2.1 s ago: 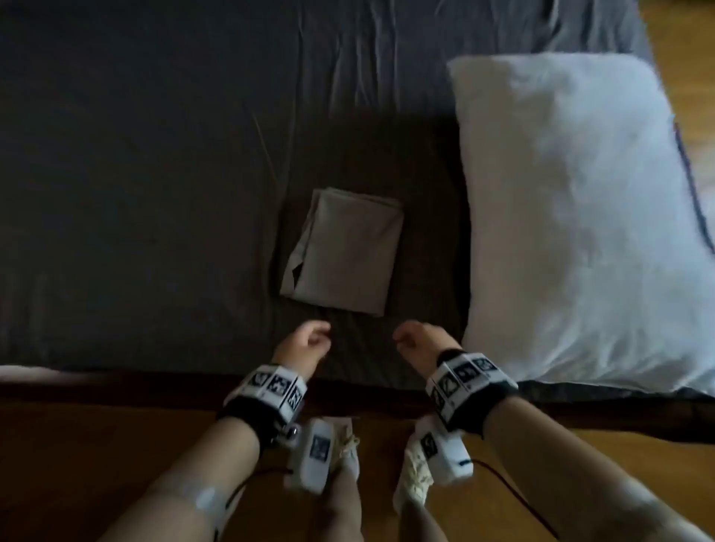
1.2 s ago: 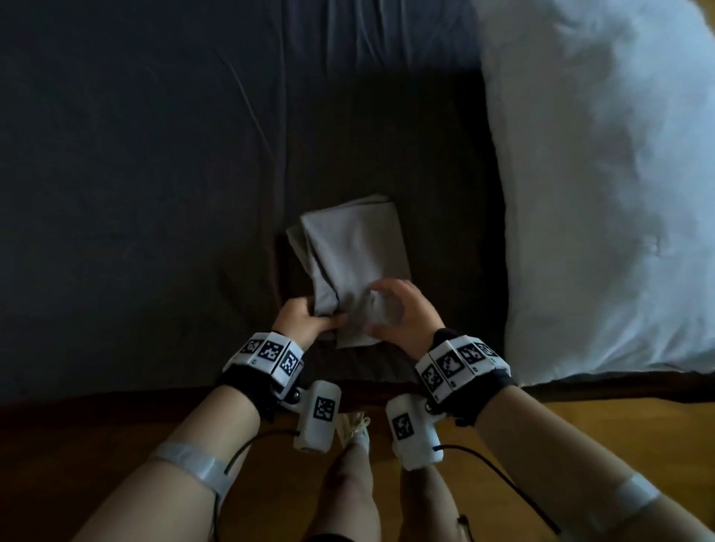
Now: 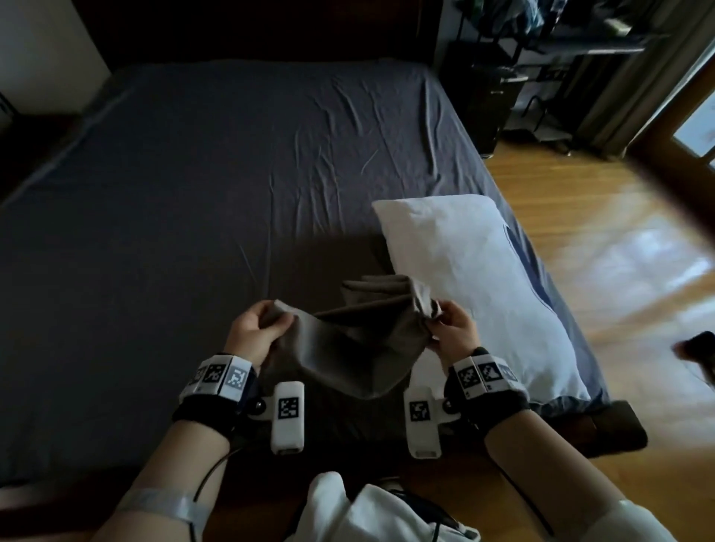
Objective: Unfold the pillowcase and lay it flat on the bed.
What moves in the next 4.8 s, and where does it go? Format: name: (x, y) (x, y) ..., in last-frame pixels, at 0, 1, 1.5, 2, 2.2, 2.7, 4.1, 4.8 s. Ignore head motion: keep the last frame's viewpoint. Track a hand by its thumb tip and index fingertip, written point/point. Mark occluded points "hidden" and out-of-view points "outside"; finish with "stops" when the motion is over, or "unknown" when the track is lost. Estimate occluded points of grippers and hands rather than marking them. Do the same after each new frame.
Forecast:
grey pillowcase: (360, 340) (344, 346) (360, 316) (344, 334) (346, 335) (359, 347) (351, 323) (325, 358)
left hand: (293, 314)/(290, 307) (283, 280)/(310, 271) (300, 274)/(293, 255) (346, 289)/(353, 263) (337, 296)/(351, 265) (324, 282)/(331, 253) (277, 305)/(274, 313) (212, 319)/(209, 316)
right hand: (422, 320)/(423, 307) (372, 300)/(399, 265) (384, 302)/(389, 258) (359, 274)/(361, 259) (364, 277)/(367, 270) (353, 306)/(367, 297) (406, 221)/(407, 221) (397, 283)/(401, 291)

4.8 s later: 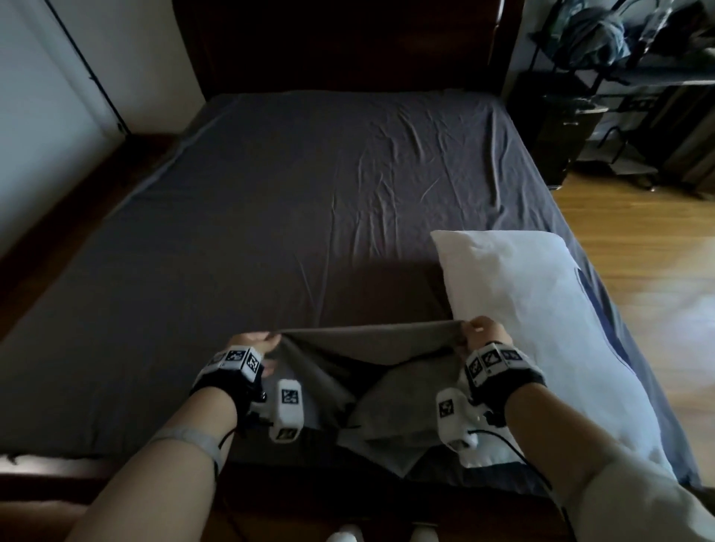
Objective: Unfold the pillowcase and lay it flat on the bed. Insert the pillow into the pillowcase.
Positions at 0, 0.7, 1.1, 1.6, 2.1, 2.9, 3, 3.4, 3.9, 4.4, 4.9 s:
grey pillowcase: (374, 386) (289, 259) (315, 324) stops
white pillow with navy side panel: (542, 335) (542, 335) (542, 335) (542, 335) (523, 336) (602, 348) (579, 364) (564, 349) (553, 352) (550, 356) (547, 359)
left hand: (279, 338)/(276, 334) (175, 261)/(171, 256) (244, 398)/(249, 392) (403, 345)/(411, 345) (495, 363)/(462, 344) (508, 330)/(513, 304) (479, 344)/(483, 320) (411, 366)/(411, 353) (402, 351)/(403, 341) (424, 346)/(414, 338) (410, 338)/(404, 328)
right hand: (460, 323)/(463, 332) (368, 269)/(373, 267) (366, 414)/(364, 413) (451, 378)/(453, 376) (565, 368)/(624, 364) (575, 414)/(589, 419) (519, 433)/(530, 436) (484, 376)/(492, 370) (435, 334)/(441, 307) (450, 336)/(456, 315) (447, 336)/(452, 315)

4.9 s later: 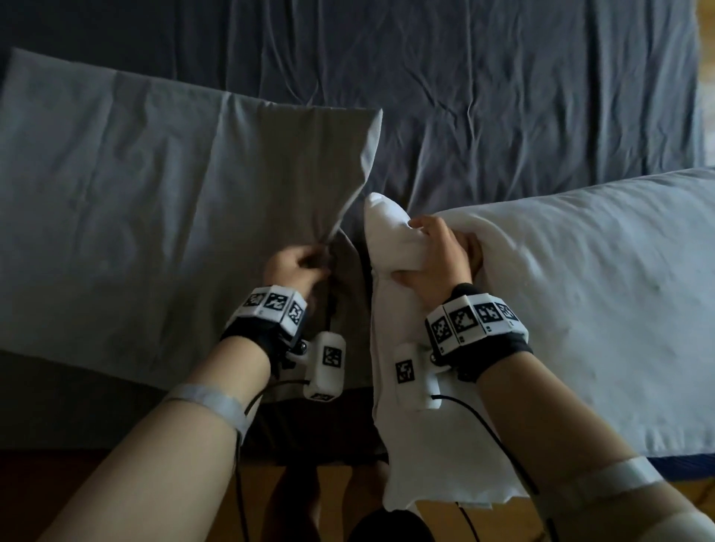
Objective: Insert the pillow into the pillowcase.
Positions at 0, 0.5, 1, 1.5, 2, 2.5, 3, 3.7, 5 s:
grey pillowcase: (173, 224) (130, 235) (118, 242) (101, 261) (86, 260) (81, 263) (73, 265) (93, 249) (95, 236)
white pillow with navy side panel: (570, 324) (551, 333) (541, 340) (541, 340) (541, 340) (541, 340) (541, 340) (586, 345) (672, 333)
left hand: (329, 267)/(322, 243) (222, 278)/(228, 261) (178, 337)/(202, 321) (177, 359)/(174, 370) (199, 365)/(199, 328) (193, 388)/(177, 423) (193, 415)/(200, 427) (219, 321)/(244, 287) (304, 212)/(297, 240)
right hand: (392, 271)/(409, 224) (321, 279)/(320, 250) (302, 337)/(311, 327) (288, 348)/(283, 329) (272, 410)/(260, 389) (209, 328)/(227, 324) (196, 356)/(202, 320) (353, 278)/(372, 240) (417, 212)/(442, 185)

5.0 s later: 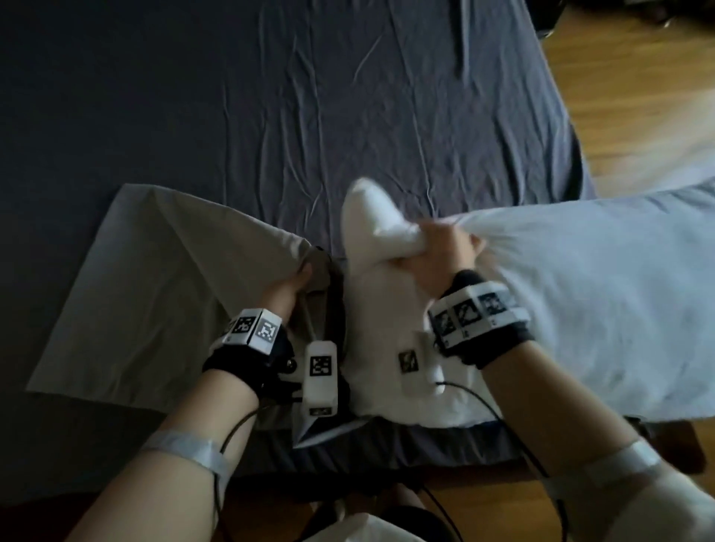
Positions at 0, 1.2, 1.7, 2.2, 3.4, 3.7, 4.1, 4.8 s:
grey pillowcase: (173, 296) (226, 286) (230, 280) (231, 283) (223, 315) (211, 319) (195, 320) (178, 336)
white pillow with navy side panel: (553, 307) (520, 286) (521, 282) (523, 281) (496, 308) (488, 310) (480, 304) (481, 301)
left hand: (322, 257)/(316, 281) (353, 230)/(349, 223) (320, 214)/(322, 229) (351, 234)/(358, 245) (355, 382)/(344, 374) (345, 392)/(342, 392) (294, 383)/(287, 370) (337, 410)/(331, 386)
right hand: (386, 249)/(399, 235) (362, 287)/(355, 251) (371, 284)/(344, 259) (364, 289)/(335, 257) (417, 405)/(419, 441) (406, 391)/(407, 396) (399, 370)/(399, 372) (393, 345)/(389, 345)

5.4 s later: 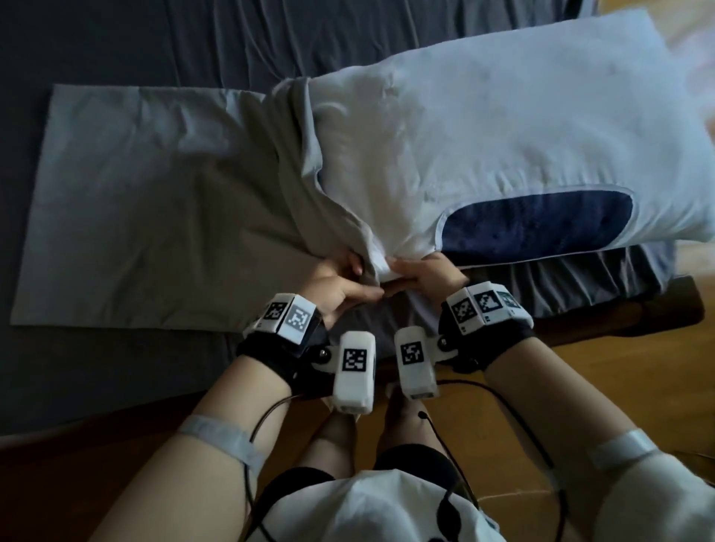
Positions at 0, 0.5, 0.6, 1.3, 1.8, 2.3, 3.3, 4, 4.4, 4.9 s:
grey pillowcase: (184, 210) (185, 188) (189, 183) (223, 166) (212, 159) (173, 209) (203, 216) (211, 222) (229, 217) (243, 203)
white pillow with navy side panel: (503, 151) (506, 135) (507, 133) (514, 127) (527, 143) (578, 194) (599, 180) (595, 182) (541, 170) (504, 144)
left hand: (377, 301)/(357, 276) (336, 202)/(330, 207) (333, 189)/(327, 201) (399, 204)/(386, 209) (374, 184)/(368, 177) (330, 141)/(324, 142) (452, 162)/(473, 167) (441, 157)/(443, 145) (381, 125)/(372, 103) (395, 220)/(389, 219)
right hand: (384, 260)/(382, 266) (397, 221)/(386, 178) (391, 223)/(377, 172) (385, 103)/(391, 43) (395, 128)/(418, 95) (412, 217)/(436, 151) (426, 241)/(430, 183) (436, 210)/(444, 202) (428, 179)/(441, 107) (424, 248)/(411, 184)

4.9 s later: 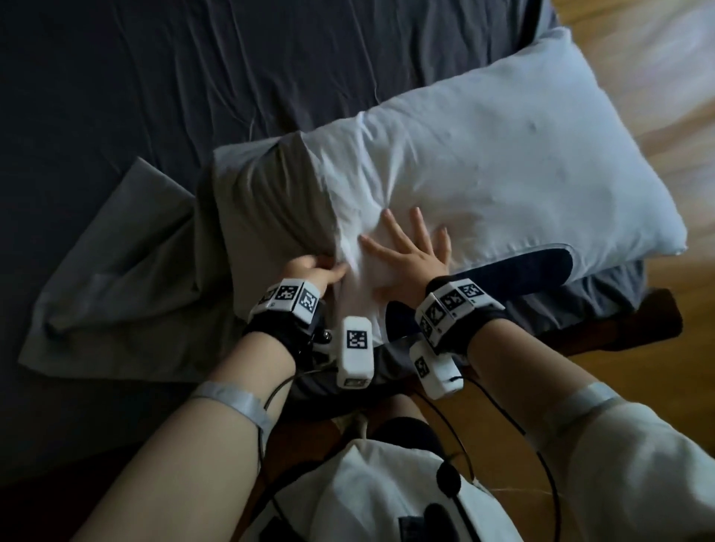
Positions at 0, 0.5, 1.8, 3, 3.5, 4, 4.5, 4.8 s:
grey pillowcase: (195, 268) (189, 287) (137, 255) (134, 232) (159, 244) (175, 231) (203, 248) (215, 238)
white pillow with navy side panel: (447, 190) (440, 209) (445, 144) (446, 125) (438, 122) (470, 137) (452, 183) (447, 177)
left hand: (348, 268)/(343, 266) (338, 339)/(333, 344) (265, 206)/(207, 197) (228, 158)/(237, 152) (269, 216)/(283, 217) (346, 193)/(342, 195) (354, 208)/(317, 214) (391, 217)/(389, 216)
right hand: (377, 294)/(359, 234) (385, 312)/(379, 253) (335, 188)/(307, 133) (314, 239)/(275, 129) (294, 173)/(267, 148) (340, 206)/(314, 139) (396, 239)/(389, 164) (393, 229)/(387, 166)

